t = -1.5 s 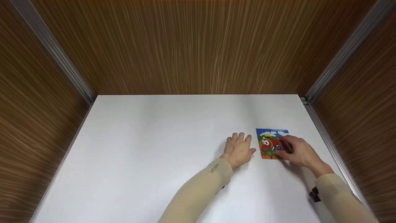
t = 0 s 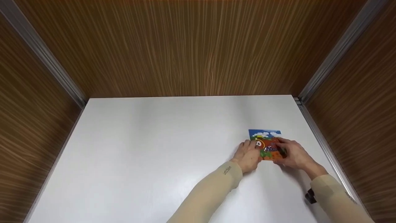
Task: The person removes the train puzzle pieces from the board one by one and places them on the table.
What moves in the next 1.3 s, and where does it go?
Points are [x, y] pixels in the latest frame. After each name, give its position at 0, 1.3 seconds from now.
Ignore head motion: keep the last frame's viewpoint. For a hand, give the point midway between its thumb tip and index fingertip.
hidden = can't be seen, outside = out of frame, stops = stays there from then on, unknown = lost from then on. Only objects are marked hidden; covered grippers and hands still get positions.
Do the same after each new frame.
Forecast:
train puzzle board: [267, 145] [236, 142]
corner puzzle piece with cloud and chimney: [256, 135] [225, 133]
edge puzzle piece with clouds and greenery: [266, 135] [235, 133]
corner puzzle piece with cloud and red wagon: [276, 136] [245, 134]
puzzle piece with train face: [259, 144] [227, 142]
center puzzle piece with red train body: [268, 145] [236, 143]
left hand: [262, 154] [231, 151]
right hand: [277, 150] [245, 147]

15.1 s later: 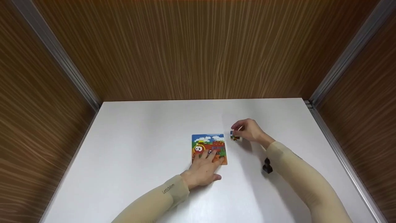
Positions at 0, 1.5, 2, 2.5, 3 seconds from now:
right hand: [235, 130] [222, 138] [221, 137] [222, 135] [228, 132]

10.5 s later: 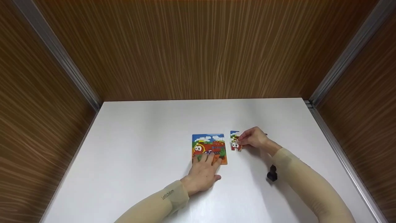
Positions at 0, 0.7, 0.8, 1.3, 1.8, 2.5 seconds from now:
right hand: [241, 140] [241, 141] [241, 141] [240, 140] [227, 139] [212, 144]

